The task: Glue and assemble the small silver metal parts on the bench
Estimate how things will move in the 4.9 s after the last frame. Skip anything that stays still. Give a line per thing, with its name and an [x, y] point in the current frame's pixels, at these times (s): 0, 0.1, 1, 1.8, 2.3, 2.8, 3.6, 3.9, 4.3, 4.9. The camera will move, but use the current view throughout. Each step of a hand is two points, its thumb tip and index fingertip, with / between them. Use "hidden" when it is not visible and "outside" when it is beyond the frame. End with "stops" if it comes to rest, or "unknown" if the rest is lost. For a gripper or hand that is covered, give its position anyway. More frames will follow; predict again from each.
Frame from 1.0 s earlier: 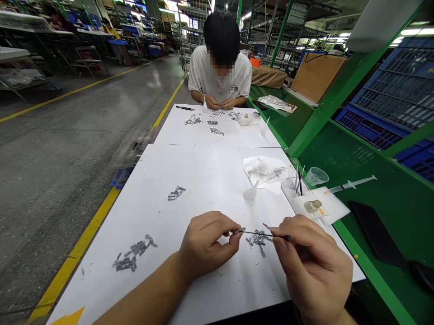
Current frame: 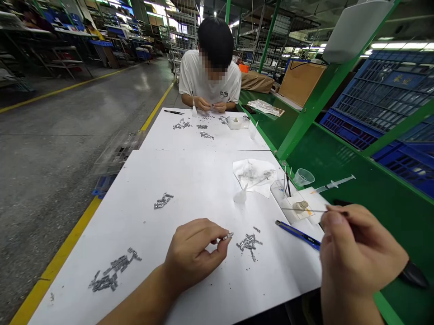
thin metal applicator tool: [313, 210] [311, 213] [293, 233] [256, 241] [256, 243] [324, 200] [306, 202] stops
small silver metal assembly: [229, 237] [230, 237] [230, 236] [229, 238] [229, 237] [231, 237] [226, 224] [226, 224] [224, 219] [222, 216]
left hand: [223, 235]/[229, 239] [225, 236]/[231, 239] [226, 236]/[232, 239] [228, 239]/[230, 239] [227, 238]/[230, 239] [225, 236]/[231, 239] [223, 225]/[227, 224] [224, 226]/[229, 223] [223, 224]/[226, 219] [219, 220]/[224, 213]

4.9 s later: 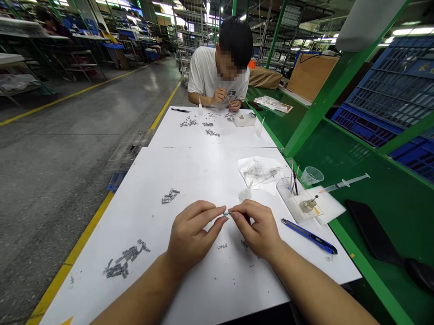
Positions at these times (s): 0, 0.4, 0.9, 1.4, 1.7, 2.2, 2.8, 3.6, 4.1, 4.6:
small silver metal assembly: [227, 212] [227, 214] [228, 215] [141, 213] [158, 209] [168, 202] hidden hidden hidden hidden
left hand: [223, 216]/[228, 209] [223, 217]/[228, 213] [222, 217]/[225, 215] [138, 213]/[140, 214] [153, 211]/[157, 211] [163, 208]/[171, 202] [160, 203]/[167, 203] [133, 235]/[136, 227] [122, 225]/[134, 226] [152, 222]/[163, 201]
right hand: [235, 214]/[228, 216] [235, 217]/[229, 213] [235, 217]/[229, 212] [236, 227]/[231, 232] [238, 224]/[234, 230] [235, 227]/[230, 234] [233, 228]/[228, 235] [230, 246]/[223, 257] [228, 245]/[221, 253] [227, 243]/[221, 250]

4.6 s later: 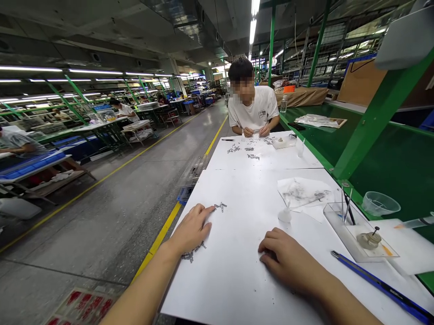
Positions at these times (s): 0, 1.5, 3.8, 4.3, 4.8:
white plastic glue bottle: [285, 216] [285, 216] [323, 248] stops
left hand: [209, 223]/[217, 209] [202, 243]/[204, 238] [264, 222]/[266, 224] stops
right hand: [267, 255]/[261, 260] [263, 255]/[259, 261] [316, 250]/[298, 232] [310, 251]/[296, 233] [310, 250]/[295, 232]

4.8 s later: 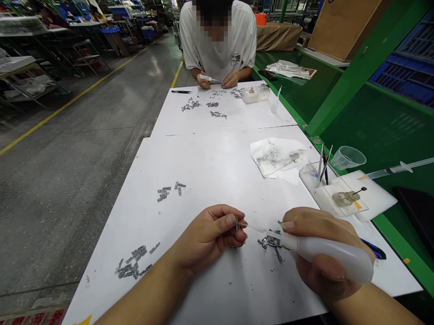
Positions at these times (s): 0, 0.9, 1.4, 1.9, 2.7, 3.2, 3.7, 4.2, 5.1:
white plastic glue bottle: [327, 254] [325, 251] [323, 249] [323, 250] [322, 250] [292, 183] [261, 191] stops
small silver metal link: [237, 224] [237, 225] [237, 224] [236, 222] [236, 222] [232, 216] [227, 214] [213, 200] [232, 210]
small silver metal piece: [233, 247] [233, 247] [233, 247] [233, 247] [233, 247] [233, 247] [233, 247] [231, 250] [240, 211]
left hand: [238, 217]/[240, 218] [239, 217]/[240, 218] [238, 217]/[239, 218] [237, 214]/[238, 216] [237, 214]/[239, 217] [233, 210]/[234, 213] [228, 211]/[231, 210] [215, 200]/[215, 193] [229, 208]/[233, 206]

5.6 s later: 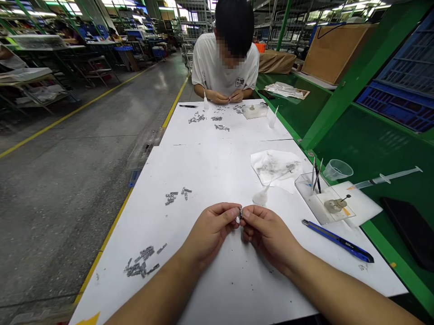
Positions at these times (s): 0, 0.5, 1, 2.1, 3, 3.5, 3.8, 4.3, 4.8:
small silver metal link: [239, 213] [241, 212] [243, 209] [244, 210] [246, 215] [247, 219] [247, 218] stops
left hand: [239, 209]/[243, 212] [241, 208]/[242, 209] [243, 208]/[244, 207] [243, 209]/[244, 209] [247, 214]/[251, 222] [245, 219]/[250, 216] [246, 216]/[251, 216] [246, 217]/[253, 213] [244, 217]/[246, 209]
right hand: [244, 210]/[243, 222] [244, 209]/[243, 221] [246, 206]/[247, 218] [247, 207]/[247, 215] [248, 214]/[251, 221] [248, 217]/[251, 225] [249, 214]/[251, 224] stops

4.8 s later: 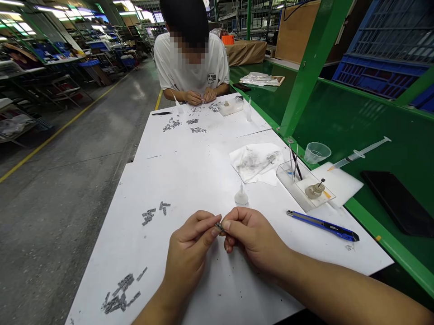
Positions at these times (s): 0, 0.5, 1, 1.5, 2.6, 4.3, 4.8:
thin metal applicator tool: [320, 183] [320, 183] [320, 183] [320, 183] [320, 183] [314, 183] [293, 215]
small silver metal link: [219, 226] [219, 228] [219, 230] [217, 230] [217, 233] [208, 234] [204, 248]
small silver metal piece: [220, 227] [220, 229] [219, 231] [218, 230] [218, 233] [209, 235] [205, 249]
left hand: [218, 227]/[220, 218] [218, 228]/[220, 221] [217, 231]/[220, 226] [214, 231]/[216, 229] [216, 235]/[217, 236] [211, 229]/[217, 236] [205, 247]/[213, 254]
right hand: [220, 223]/[225, 231] [220, 224]/[225, 233] [220, 227]/[226, 234] [220, 228]/[221, 234] [228, 235]/[216, 238] [320, 184]/[319, 181] unknown

